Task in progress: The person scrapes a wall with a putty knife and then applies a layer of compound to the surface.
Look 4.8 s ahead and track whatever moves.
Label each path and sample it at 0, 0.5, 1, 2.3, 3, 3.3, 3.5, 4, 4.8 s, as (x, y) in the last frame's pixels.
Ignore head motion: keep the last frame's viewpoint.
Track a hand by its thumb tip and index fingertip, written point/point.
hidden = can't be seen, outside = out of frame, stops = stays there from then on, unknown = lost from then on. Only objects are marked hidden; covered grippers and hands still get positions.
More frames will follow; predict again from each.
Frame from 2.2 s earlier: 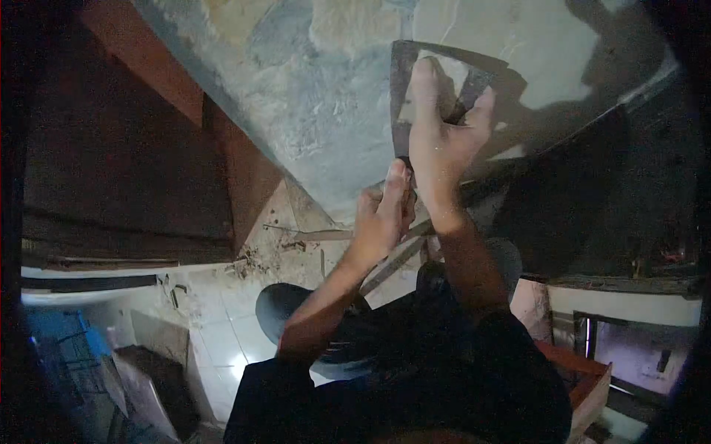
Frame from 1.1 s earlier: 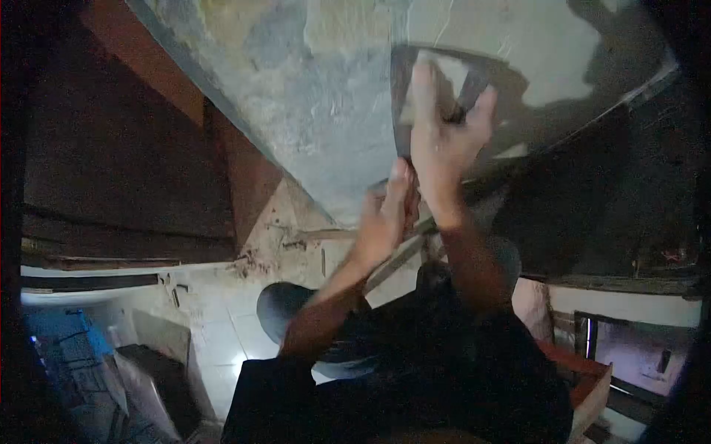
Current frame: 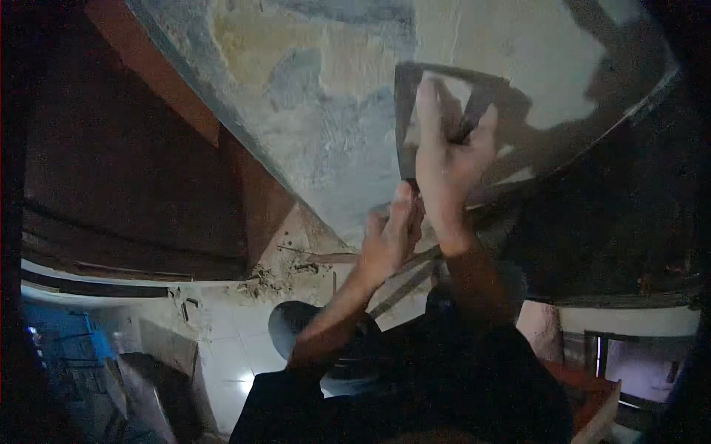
wide putty knife with yellow handle: (427, 142) (409, 160) (416, 161) (424, 147) (427, 163) (427, 161) (425, 168) (424, 163) (425, 155)
left hand: (403, 186)/(415, 228) (388, 200)/(403, 225) (397, 202)/(408, 226) (413, 205)/(426, 235) (411, 206)/(425, 227) (411, 205)/(424, 233) (412, 204)/(423, 234) (408, 209)/(418, 237) (410, 202)/(425, 236)
right hand: (429, 96)/(452, 90) (393, 125)/(422, 114) (413, 120)/(437, 109) (422, 116)/(450, 100) (425, 118)/(450, 109) (427, 116)/(450, 107) (421, 128)/(449, 111) (425, 129)/(449, 115) (426, 118)/(450, 105)

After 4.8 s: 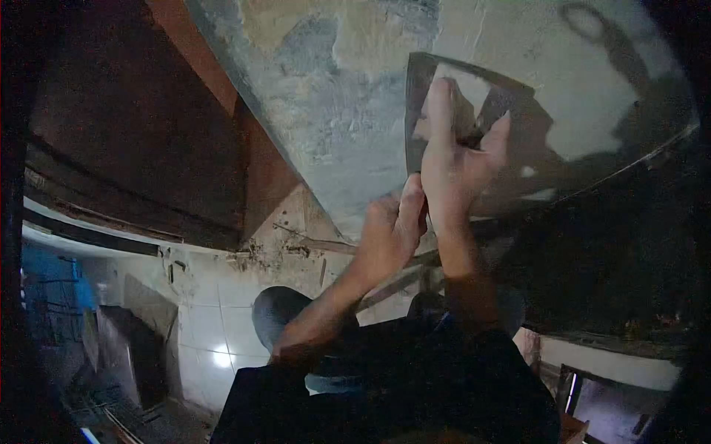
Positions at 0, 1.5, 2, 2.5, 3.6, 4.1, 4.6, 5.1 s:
wide putty knife with yellow handle: (434, 135) (441, 156) (422, 175) (436, 156) (495, 118) (536, 118) (498, 104) (498, 96)
left hand: (412, 182)/(422, 222) (424, 200)/(415, 218) (417, 219)/(427, 231) (424, 212)/(426, 213) (320, 128)/(253, 107) (321, 128)/(269, 104) (317, 129)/(268, 107) (327, 130)/(270, 105)
right hand: (440, 95)/(467, 92) (456, 105)/(474, 95) (411, 131)/(427, 121) (440, 102)/(453, 93) (470, 85)/(514, 52) (514, 74)/(550, 51) (460, 74)/(489, 44) (464, 69)/(503, 28)

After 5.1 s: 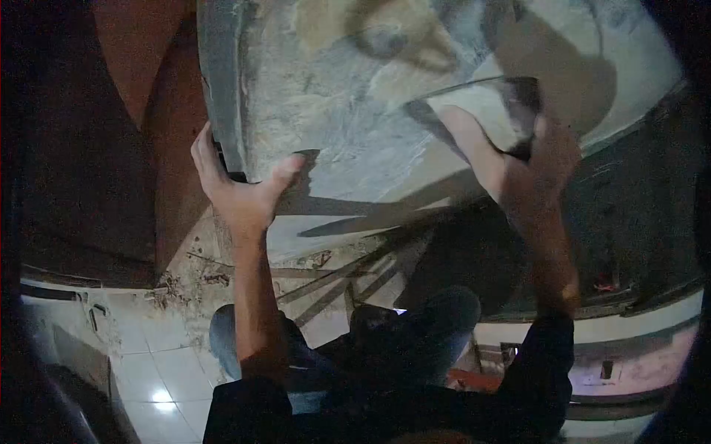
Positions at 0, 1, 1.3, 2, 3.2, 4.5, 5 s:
wide putty knife with yellow handle: (502, 142) (447, 205) (529, 204) (627, 102) (653, 142) (666, 172) (571, 161)
left hand: (303, 157)/(224, 121) (362, 225)/(357, 206) (374, 210)/(348, 186) (276, 132)/(225, 64) (277, 141)/(238, 82) (276, 139)/(235, 88) (271, 142)/(235, 97)
right hand: (477, 113)/(517, 85) (621, 211)/(595, 172) (677, 191)/(666, 203) unknown

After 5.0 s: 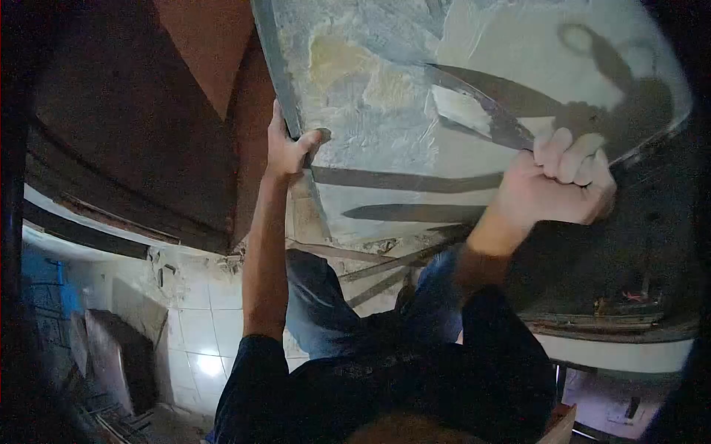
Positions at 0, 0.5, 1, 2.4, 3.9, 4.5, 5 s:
wide putty knife with yellow handle: (502, 128) (444, 161) (411, 181) (422, 152) (438, 150) (444, 150) (428, 181)
left hand: (321, 132)/(301, 104) (313, 138)/(278, 126) (388, 166)/(364, 164) (294, 121)/(302, 112) (299, 127)/(307, 118) (288, 129)/(303, 119) (315, 228)/(327, 187)
right hand: (593, 158)/(578, 184) (509, 229)/(488, 209) (454, 231)/(447, 209) (412, 189)/(412, 192) (426, 181)/(427, 191) (442, 186)/(448, 194) (429, 211)/(433, 227)

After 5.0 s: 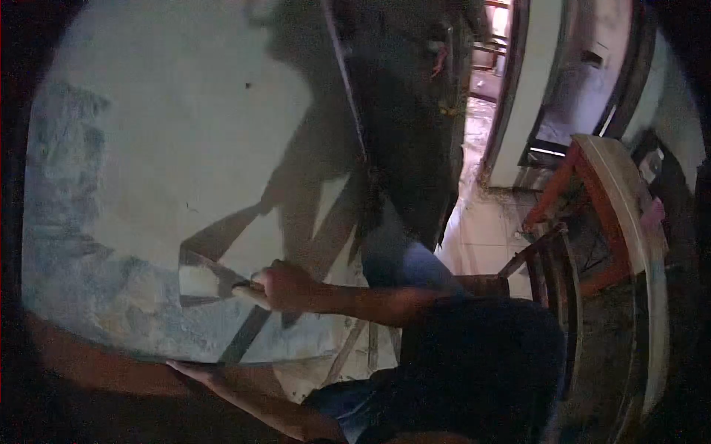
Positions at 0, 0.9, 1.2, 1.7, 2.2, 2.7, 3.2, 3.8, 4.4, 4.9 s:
wide putty knife with yellow handle: (222, 284) (246, 289) (227, 286) (205, 277) (211, 259) (218, 253) (207, 255) (228, 281) (267, 305) (284, 315)
left hand: (233, 383)/(217, 355) (148, 314)/(150, 296) (177, 357)/(175, 341) (179, 351)/(177, 341) (179, 355)/(175, 342) (180, 354)/(176, 341) (181, 352)/(180, 339) (175, 358)/(177, 343) (268, 312)/(254, 316) (303, 343)/(302, 342)
right hand: (243, 294)/(272, 290) (259, 299)/(279, 295) (240, 299)/(259, 299) (224, 292)/(245, 285) (229, 275)/(245, 272) (231, 270)/(253, 262) (227, 268)/(251, 260) (219, 283)/(232, 287) (263, 290)/(266, 300) (273, 294)/(276, 303)

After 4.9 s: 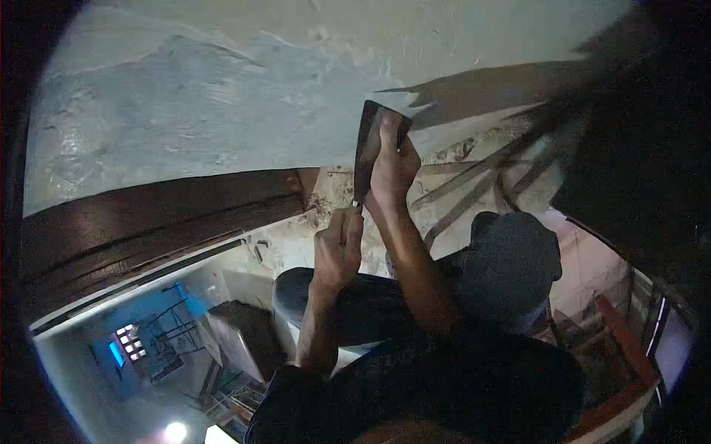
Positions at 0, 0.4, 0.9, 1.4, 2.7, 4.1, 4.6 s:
wide putty knife with yellow handle: (369, 161) (382, 154) (385, 150) (374, 163) (383, 161) (376, 159) (390, 147)
left hand: (355, 222)/(357, 215) (369, 207)/(367, 195) (370, 205)/(372, 190) (365, 209)/(364, 196) (379, 204)/(373, 198) (369, 203)/(368, 190) (374, 198)/(376, 180)
right hand: (382, 120)/(376, 128) (405, 110)/(392, 112) (410, 114)/(389, 124) (400, 122)/(383, 140) (404, 117)/(388, 136) (404, 115)/(385, 140) (421, 113)/(398, 137)

